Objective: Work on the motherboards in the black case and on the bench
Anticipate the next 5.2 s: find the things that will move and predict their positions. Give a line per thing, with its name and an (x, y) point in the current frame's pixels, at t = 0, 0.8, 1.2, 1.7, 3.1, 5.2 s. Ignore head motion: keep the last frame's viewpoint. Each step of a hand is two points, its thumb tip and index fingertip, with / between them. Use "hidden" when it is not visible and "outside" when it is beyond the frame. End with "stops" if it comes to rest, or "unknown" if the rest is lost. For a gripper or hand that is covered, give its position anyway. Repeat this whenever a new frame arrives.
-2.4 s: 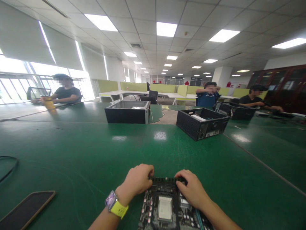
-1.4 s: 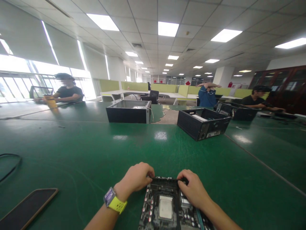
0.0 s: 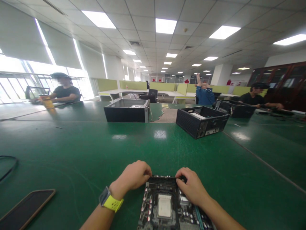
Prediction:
bare motherboard: (168, 204) (168, 204) (168, 204) (168, 204) (171, 204) (83, 152)
RAM stick: (164, 179) (163, 180) (163, 179) (163, 179) (86, 140) (86, 140)
left hand: (147, 177)/(150, 180) (147, 176)/(149, 180) (147, 175)/(149, 179) (147, 176)/(149, 180) (187, 209)/(184, 205) (96, 158)/(98, 157)
right hand: (180, 180)/(178, 182) (179, 180)/(177, 181) (179, 180)/(176, 181) (179, 180)/(175, 181) (176, 177)/(174, 177) (193, 124)/(195, 118)

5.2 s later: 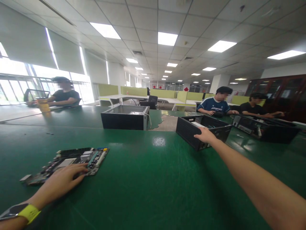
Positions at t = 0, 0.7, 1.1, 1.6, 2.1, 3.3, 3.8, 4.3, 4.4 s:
black computer case with teal fan: (203, 132) (203, 146) (207, 162) (183, 202) stops
left hand: (84, 173)/(88, 171) (194, 150)/(196, 147) (228, 164)/(211, 167) outside (173, 192)/(175, 188) (168, 195)/(169, 190) (166, 192)/(168, 191) (168, 194)/(169, 192) (169, 194)/(170, 191)
right hand: (195, 135)/(197, 128) (200, 156)/(203, 164) (211, 180)/(215, 191) (186, 173)/(188, 172) (190, 184)/(181, 175) (188, 183)/(182, 176) (187, 183)/(182, 175) (181, 184)/(180, 176) (179, 188)/(177, 178)

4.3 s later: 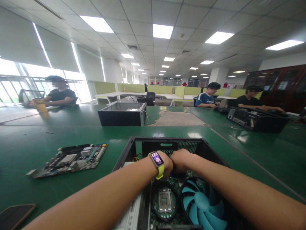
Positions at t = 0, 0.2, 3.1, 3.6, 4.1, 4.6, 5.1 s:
bare motherboard: (72, 160) (72, 160) (75, 161) (138, 192) (160, 203) (159, 206) (159, 206)
RAM stick: (76, 147) (76, 147) (76, 147) (76, 147) (76, 147) (157, 182) (156, 182)
left hand: (162, 181)/(163, 179) (162, 181)/(163, 178) (95, 168)/(89, 162) unknown
right hand: (173, 172)/(174, 166) (172, 175)/(171, 168) (164, 164)/(165, 162) (168, 180)/(166, 177) (164, 190)/(164, 179) (171, 181)/(167, 182) (172, 180)/(167, 182)

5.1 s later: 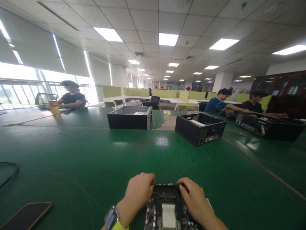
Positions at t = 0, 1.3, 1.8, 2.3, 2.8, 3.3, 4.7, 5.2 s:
bare motherboard: (172, 212) (173, 211) (172, 209) (160, 196) (102, 159) (84, 156) (87, 156) (87, 156)
RAM stick: (166, 187) (166, 186) (98, 142) stops
black computer case with teal fan: (200, 128) (200, 128) (200, 128) (200, 128) (199, 127) (198, 128) (193, 174) (176, 188)
right hand: (182, 186)/(177, 188) (181, 187)/(176, 184) (182, 178)/(178, 181) (198, 165)/(192, 167) (196, 142)/(198, 136) (193, 131)/(193, 126) (204, 160)/(205, 160) (185, 183)/(179, 176)

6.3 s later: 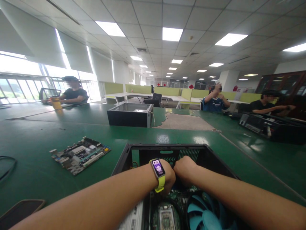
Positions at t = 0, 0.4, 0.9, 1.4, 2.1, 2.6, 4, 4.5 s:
multicolored power cable bundle: hidden hidden hidden hidden hidden hidden (174, 174) (165, 173)
left hand: (161, 196)/(162, 192) (161, 198)/(163, 192) (161, 196)/(163, 191) (160, 197)/(163, 192) (161, 198)/(164, 193) (162, 198)/(164, 192) (177, 186)/(180, 177) unknown

